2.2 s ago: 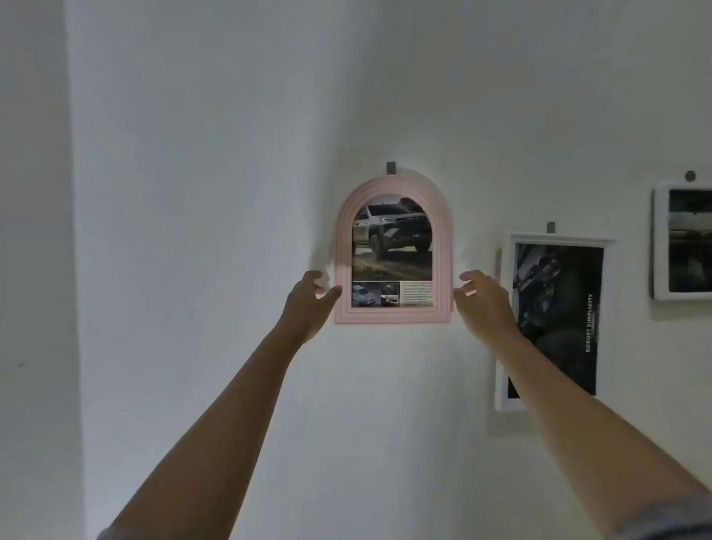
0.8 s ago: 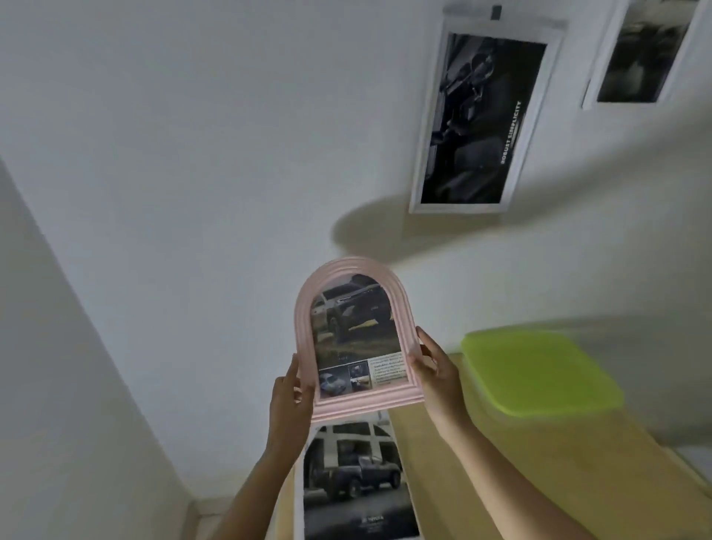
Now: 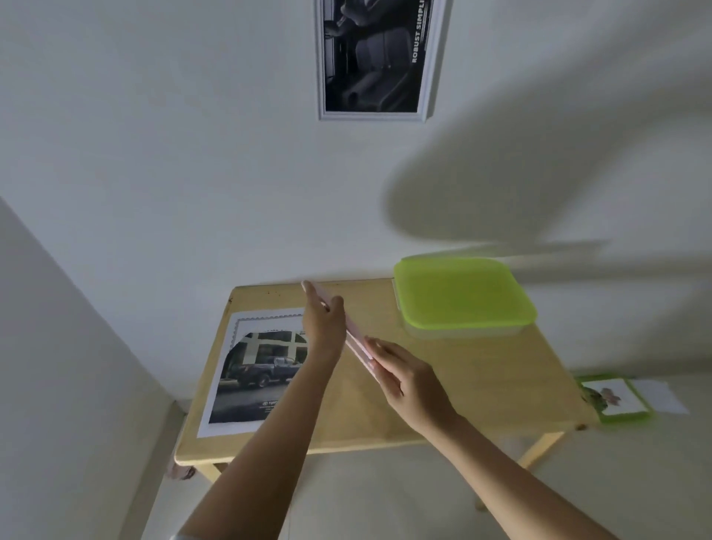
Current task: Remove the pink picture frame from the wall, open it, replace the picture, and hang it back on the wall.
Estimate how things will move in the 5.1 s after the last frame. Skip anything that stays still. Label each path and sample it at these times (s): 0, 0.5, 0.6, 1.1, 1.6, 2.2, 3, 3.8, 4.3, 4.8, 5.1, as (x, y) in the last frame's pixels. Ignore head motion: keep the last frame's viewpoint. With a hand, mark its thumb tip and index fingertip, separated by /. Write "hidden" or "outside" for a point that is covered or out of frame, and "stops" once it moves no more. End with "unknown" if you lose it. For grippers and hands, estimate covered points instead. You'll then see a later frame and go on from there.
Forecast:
pink arched picture frame: (347, 332) (328, 364) (332, 370) (373, 391) (371, 389) (374, 389) (369, 389) (366, 385) stops
brown arched backing board: hidden (327, 362) (331, 367) (372, 388) (371, 385) (373, 384) (368, 384) (368, 390) (368, 387) stops
left hand: (335, 299)/(309, 279) (279, 322)/(286, 311) (287, 327)/(289, 320) (336, 364)/(326, 351) (336, 367)/(322, 354) (328, 346)/(331, 346) (326, 343)/(326, 348) (359, 423)/(320, 366) (356, 444)/(321, 369) stops
right hand: (374, 358)/(362, 334) (368, 351)/(372, 339) (371, 365)/(375, 352) (411, 380)/(416, 364) (404, 384)/(414, 360) (369, 343)/(367, 332) (352, 342)/(361, 334) (351, 348)/(362, 337) (351, 345)/(362, 335) (384, 349)/(392, 333) (397, 371)/(410, 353)

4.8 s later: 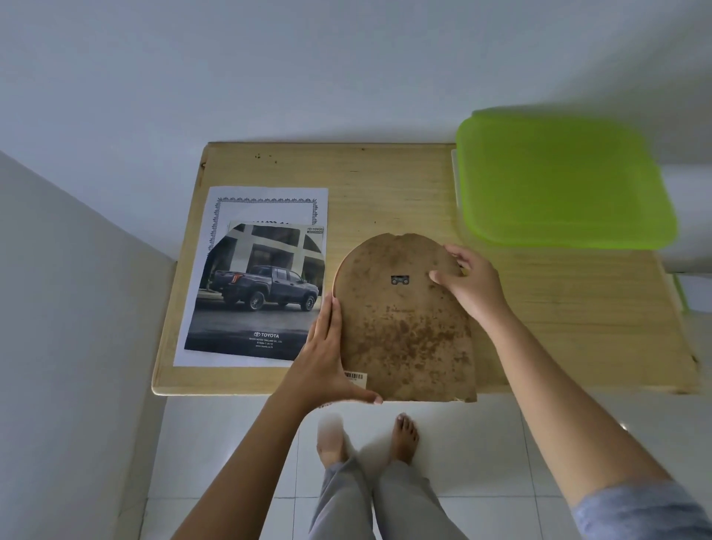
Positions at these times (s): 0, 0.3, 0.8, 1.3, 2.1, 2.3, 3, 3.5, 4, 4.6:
brown arched backing board: (404, 321) (407, 319) (413, 323) (466, 344) (532, 342) stops
arched white car print with dashboard photos on reverse: hidden hidden hidden (422, 358) (422, 358) (422, 358) (422, 358) (407, 341) (400, 333) (392, 317)
left hand: (385, 402)/(334, 294) (387, 398)/(338, 297) (390, 402)/(338, 323) (387, 407)/(340, 332) (397, 409)/(341, 334) (397, 409)/(340, 334) (390, 409)/(336, 335) (388, 405)/(334, 336) stops
right hand: (430, 271)/(443, 244) (447, 308)/(467, 280) (458, 314)/(479, 283) (523, 342)/(541, 313) (530, 346)/(548, 317) (482, 358)/(492, 325) (487, 357)/(494, 321) (432, 362)/(457, 330) (415, 368)/(449, 336) (418, 357)/(440, 326)

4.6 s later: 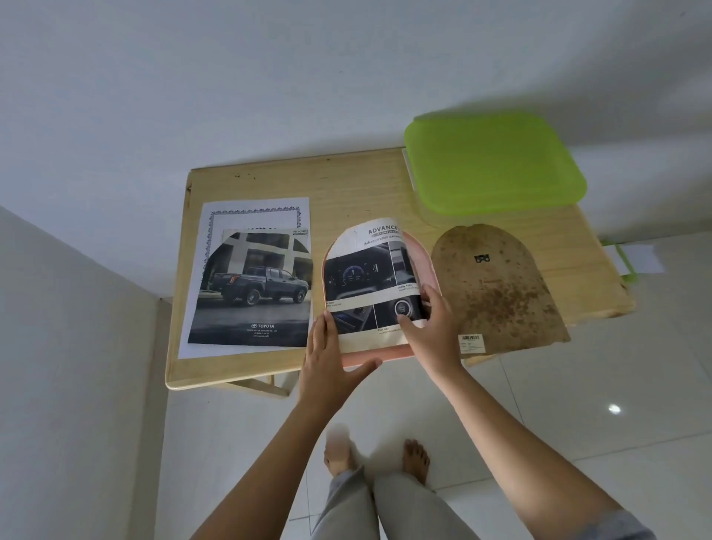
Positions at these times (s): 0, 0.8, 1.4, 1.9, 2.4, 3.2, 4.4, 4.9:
arched white car print with dashboard photos on reverse: (374, 287) (486, 293) (555, 284) (576, 279) (583, 277) stops
arched dark Toyota pickup print: (253, 287) (253, 287) (253, 287) (253, 287) (253, 287) (257, 292) (244, 264) (312, 251)
left hand: (380, 355)/(325, 309) (383, 360)/(332, 309) (384, 356)/(332, 306) (385, 358)/(333, 306) (387, 358)/(331, 308) (215, 338)/(200, 300) (269, 326)/(264, 285) (263, 250)/(258, 215)
right hand: (400, 314)/(415, 285) (530, 302)/(535, 279) (532, 291)/(532, 270) (514, 289)/(529, 270) (520, 287)/(534, 267) (273, 285)/(282, 253) (285, 241)/(303, 212) (337, 214)/(346, 197)

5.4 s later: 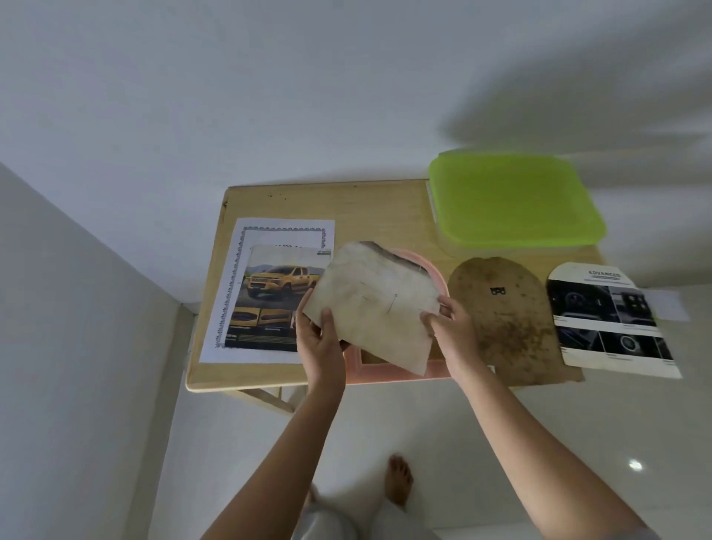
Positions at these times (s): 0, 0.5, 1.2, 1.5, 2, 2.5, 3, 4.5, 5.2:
brown arched backing board: (508, 323) (508, 323) (508, 323) (508, 323) (508, 323) (508, 325) (508, 325) (408, 328) (388, 322)
arched dark Toyota pickup print: (375, 305) (397, 320) (398, 315) (388, 312) (388, 312) (388, 312) (388, 312) (388, 312) hidden
left hand: (326, 307)/(315, 290) (352, 358)/(338, 341) (378, 356)/(344, 321) (366, 352)/(335, 323) (459, 316)/(438, 286) (507, 318)/(459, 284) (492, 309)/(454, 285) (372, 292)/(352, 273) (350, 296)/(328, 280)
right hand: (421, 315)/(432, 298) (445, 327)/(444, 305) (434, 325)/(443, 300) (424, 324)/(436, 295) (502, 305)/(514, 281) (536, 307)/(548, 284) (535, 308)/(545, 285) (448, 297)/(456, 275) (419, 294)/(431, 272)

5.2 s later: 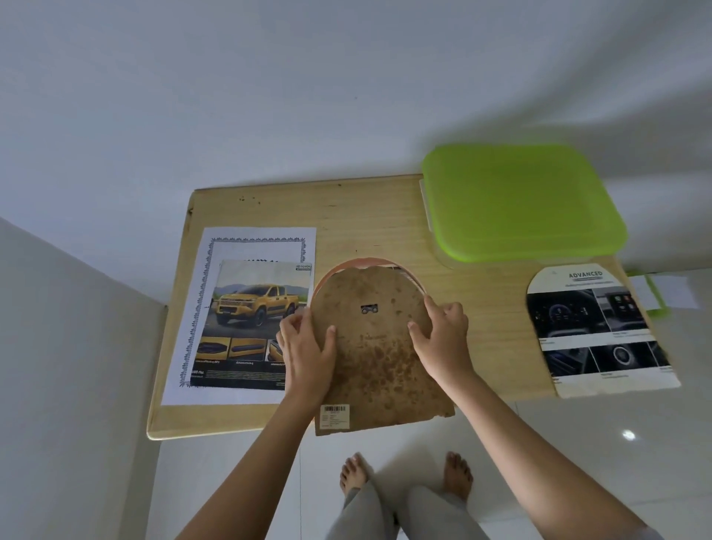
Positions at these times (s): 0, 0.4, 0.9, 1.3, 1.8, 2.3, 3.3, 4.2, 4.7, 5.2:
brown arched backing board: (377, 351) (372, 339) (374, 335) stops
left hand: (333, 323)/(309, 304) (337, 318)/(308, 299) (337, 331)/(309, 307) (343, 356)/(312, 319) (342, 356)/(310, 320) (355, 387)/(312, 328) (382, 361)/(354, 285) (367, 349)/(357, 267) (368, 353)/(358, 265) (371, 358)/(358, 302)
right hand: (412, 318)/(426, 291) (403, 320)/(424, 287) (403, 333)/(428, 294) (397, 363)/(431, 302) (400, 363)/(433, 303) (403, 392)/(435, 315) (386, 371)/(392, 280) (388, 346)/(376, 261) (386, 345)/(372, 264) (383, 344)/(386, 289)

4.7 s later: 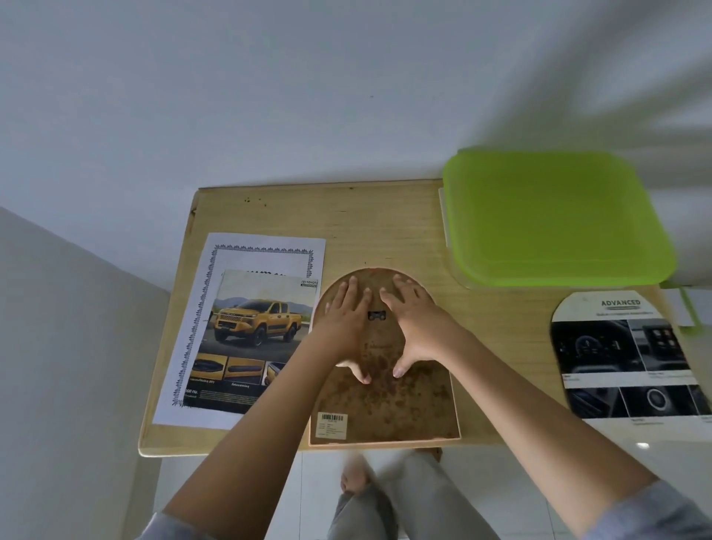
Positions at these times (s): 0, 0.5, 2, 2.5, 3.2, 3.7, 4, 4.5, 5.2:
pink arched picture frame: (382, 359) (382, 359) (377, 354) (377, 289) (265, 252) (70, 36) hidden hidden hidden
brown arched backing board: (382, 359) (382, 360) (377, 357) (374, 308) hidden hidden hidden hidden hidden
arched dark Toyota pickup print: hidden hidden hidden hidden (264, 246) (63, 28) hidden hidden hidden
left hand: (371, 379)/(366, 281) (374, 384)/(363, 322) (375, 359)/(350, 322) (401, 205)/(329, 142) (125, 172)/(127, 148) outside unknown
right hand: (392, 373)/(381, 281) (388, 371)/(394, 311) (442, 341)/(443, 312) (418, 309)/(420, 257) (330, 213)/(326, 180) outside unknown

